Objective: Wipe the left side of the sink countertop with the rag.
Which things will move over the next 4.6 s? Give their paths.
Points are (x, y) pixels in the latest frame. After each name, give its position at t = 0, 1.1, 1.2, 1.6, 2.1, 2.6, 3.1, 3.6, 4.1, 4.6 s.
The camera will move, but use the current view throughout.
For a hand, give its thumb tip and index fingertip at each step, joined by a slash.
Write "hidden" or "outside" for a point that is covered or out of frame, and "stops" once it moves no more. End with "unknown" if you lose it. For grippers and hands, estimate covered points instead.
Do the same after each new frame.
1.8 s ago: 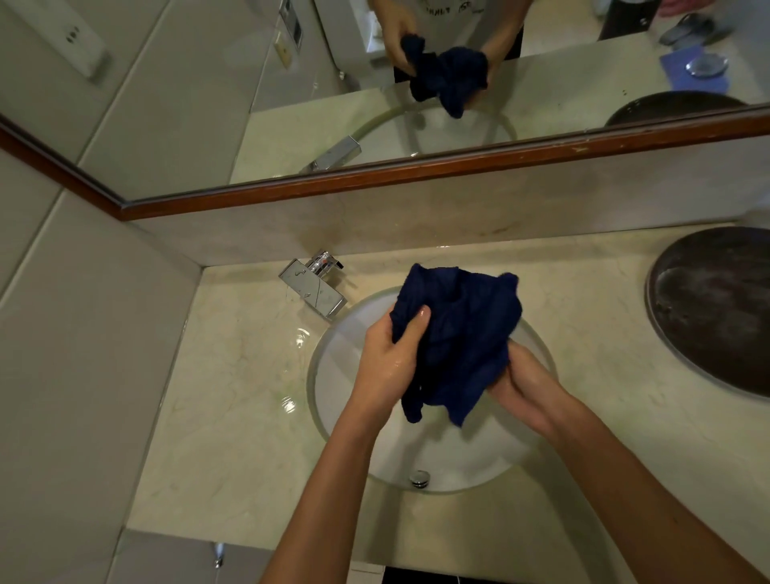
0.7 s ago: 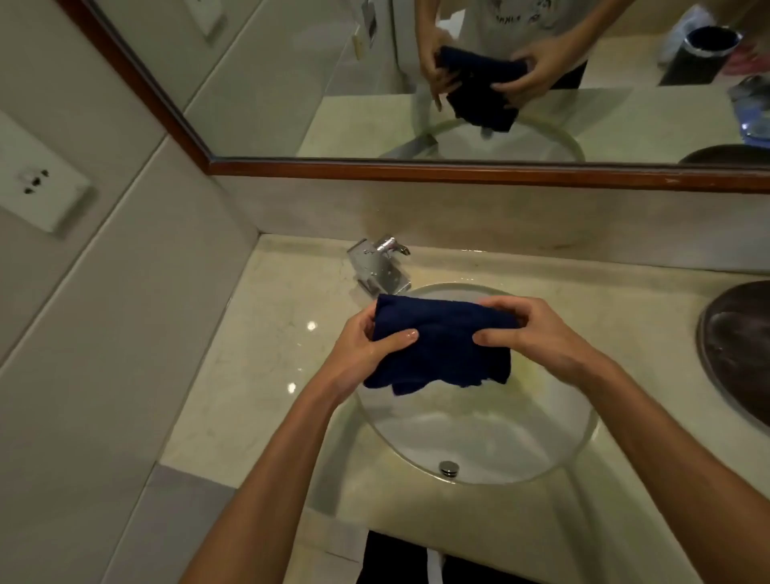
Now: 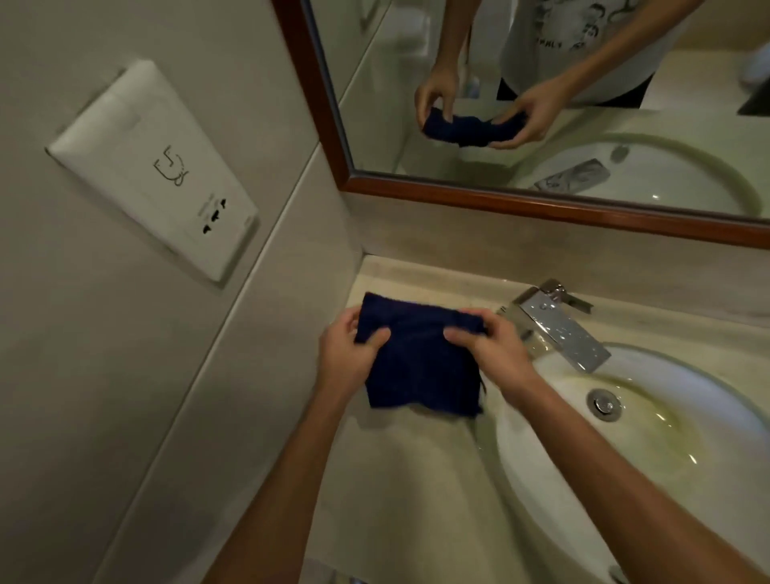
dark blue rag: (421, 355) (414, 295) (435, 301) (438, 305) (403, 292) (375, 364) (344, 477) (490, 555) (535, 571) (447, 430)
left hand: (385, 329)/(372, 307) (413, 269)/(391, 262) (437, 272)/(414, 266) (439, 278)/(420, 265) (418, 283)/(383, 255) (392, 358)/(355, 321) (365, 469)/(316, 423) (518, 538)/(446, 487) (551, 549)/(483, 503) (462, 410)/(413, 379)
right hand: (444, 330)/(448, 315) (532, 302)/(523, 294) (532, 302)/(524, 294) (531, 302)/(524, 293) (516, 313)/(515, 291) (520, 310)/(517, 291) (520, 314)/(516, 291) (524, 318)/(517, 297) (526, 317)/(520, 298) (522, 312)/(516, 295)

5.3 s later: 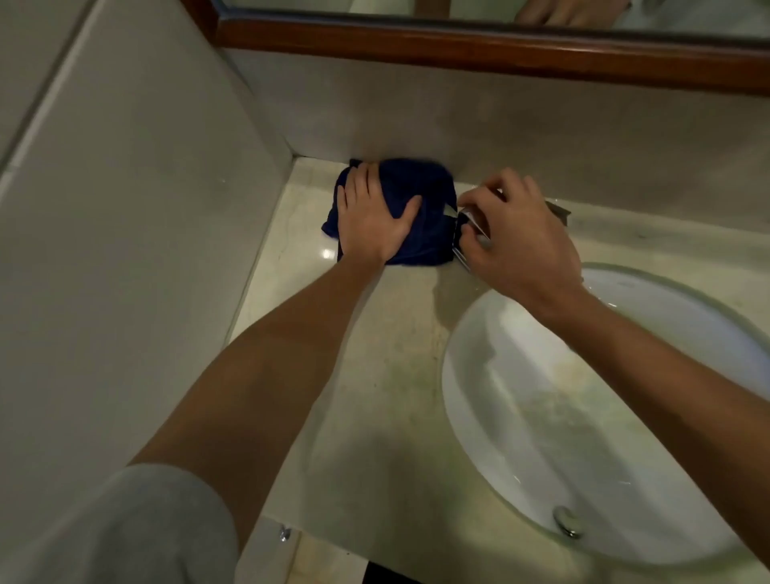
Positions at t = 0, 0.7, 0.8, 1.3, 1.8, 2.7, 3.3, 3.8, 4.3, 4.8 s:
dark blue rag: (399, 211) (388, 485) (389, 493) (373, 383) (395, 216) (427, 494) (429, 305) (444, 314) (372, 269) (369, 261)
left hand: (414, 196)/(369, 173) (414, 474)/(372, 418) (410, 482)/(370, 432) (409, 364)/(381, 326) (433, 202)/(407, 178) (474, 474)/(426, 436) (481, 307)/(450, 265) (436, 284)/(410, 289) (356, 241)/(323, 208) (369, 320)/(375, 284)

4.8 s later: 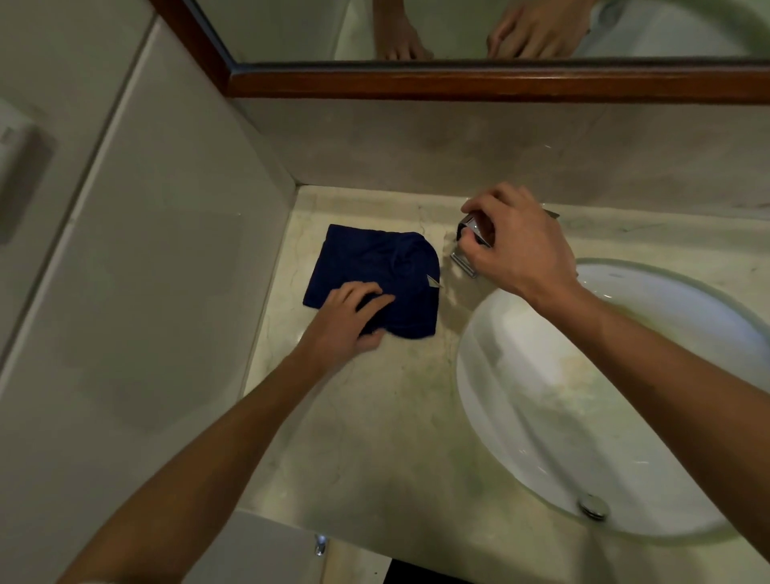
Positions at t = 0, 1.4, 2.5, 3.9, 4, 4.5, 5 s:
dark blue rag: (378, 276) (405, 209) (461, 200) (657, 228) (705, 234) outside (669, 241)
left hand: (383, 331)/(385, 297) (437, 217)/(424, 202) (429, 253)/(427, 225) (431, 266)/(429, 254) (432, 264)/(428, 255) (440, 264)/(436, 254) (438, 267)/(433, 253)
right hand: (468, 225)/(468, 206) (462, 232)/(465, 209) (502, 237)/(506, 204) (618, 240)/(611, 215) (662, 244)/(656, 218) outside (634, 245)/(645, 214)

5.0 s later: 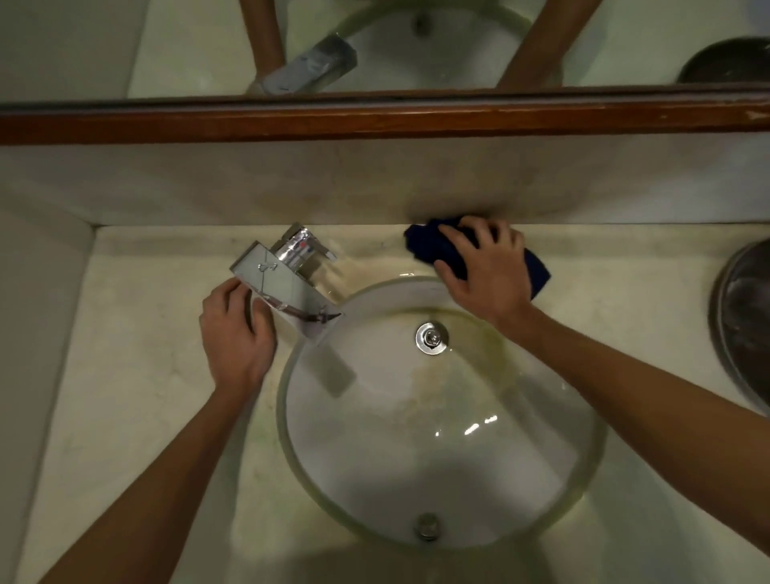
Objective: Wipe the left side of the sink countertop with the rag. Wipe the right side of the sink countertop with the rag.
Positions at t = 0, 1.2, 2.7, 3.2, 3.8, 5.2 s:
dark blue rag: (472, 254) (381, 272) (464, 448) (507, 465) (517, 496) (614, 391)
left hand: (254, 306)/(251, 290) (239, 302)/(241, 289) (448, 435)/(438, 413) (456, 502)/(439, 474) (502, 553)/(497, 508) (581, 375)/(534, 337)
right hand: (442, 261)/(450, 229) (358, 299)/(345, 273) (472, 421)/(465, 393) (535, 448)/(525, 404) (561, 455)/(553, 416) (641, 381)/(647, 353)

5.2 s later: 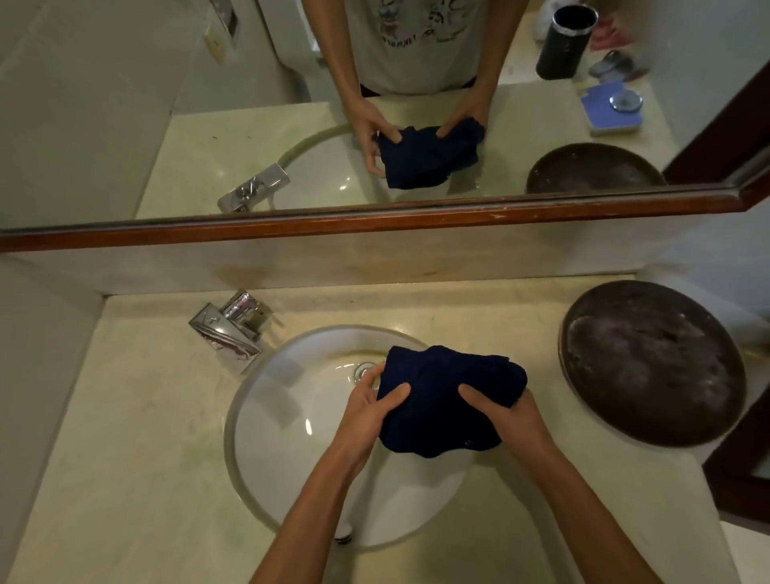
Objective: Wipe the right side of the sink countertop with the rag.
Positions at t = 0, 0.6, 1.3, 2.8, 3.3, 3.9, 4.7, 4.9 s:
dark blue rag: (445, 399) (415, 312) (493, 313) (633, 523) (434, 571) (516, 574) (554, 499) (544, 495)
left hand: (416, 386)/(400, 363) (379, 362)/(370, 344) (363, 469)/(370, 465) (355, 473)/(359, 481) (346, 468)/(359, 467) (316, 487)/(329, 478) (491, 477)/(483, 463) (508, 483)/(481, 470)
right hand: (460, 390)/(470, 371) (415, 310)/(425, 282) (462, 311)/(474, 282) (605, 518)/(606, 462) (397, 579)/(414, 512) (491, 575)/(499, 514) (527, 475)/(549, 438) (566, 453)/(592, 428)

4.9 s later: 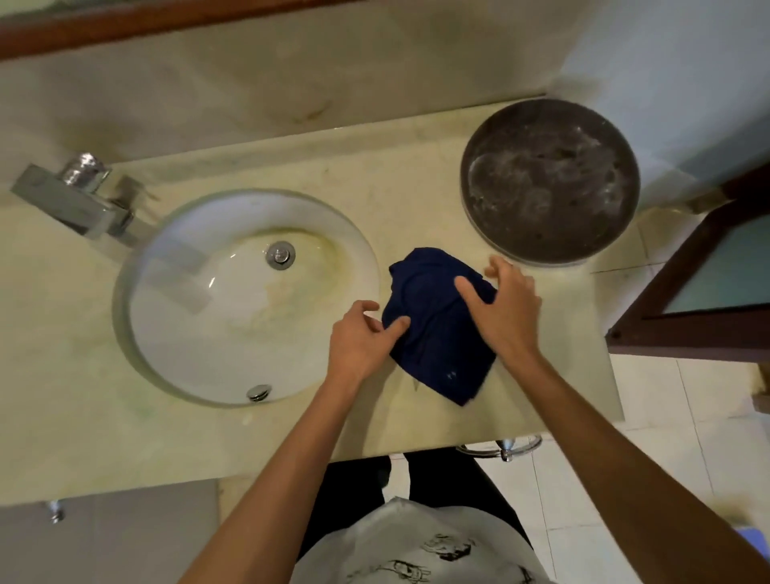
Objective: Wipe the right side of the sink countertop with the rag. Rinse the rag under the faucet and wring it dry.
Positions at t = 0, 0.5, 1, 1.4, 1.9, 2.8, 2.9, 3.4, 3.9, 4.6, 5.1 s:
dark blue rag: (439, 323) (398, 303) (312, 281) (269, 258) (218, 270) (179, 254) (181, 253) (191, 251) (185, 261) (181, 265) (219, 274)
chrome faucet lever: (95, 171) (95, 171) (95, 171) (95, 171) (95, 171) (100, 157) (105, 156) (105, 156) (105, 156) (87, 167) (86, 171)
left hand: (404, 316)/(380, 312) (349, 295)/(358, 295) (281, 308)/(269, 257) (251, 297)/(221, 271) (191, 301)/(172, 285) (167, 262)/(168, 256) (171, 266)/(161, 261) (180, 266)/(166, 248) (197, 255)/(169, 242) (197, 262)/(177, 249) (202, 248)/(222, 238)
right hand: (458, 279)/(488, 256) (416, 306)/(418, 287) (350, 308)/(348, 258) (318, 281)/(307, 243) (252, 287)/(251, 248) (95, 157)/(105, 142) (113, 178)/(129, 161) (197, 249)/(205, 235) (203, 231)/(182, 227) (91, 173)/(92, 148) (200, 236)/(191, 273)

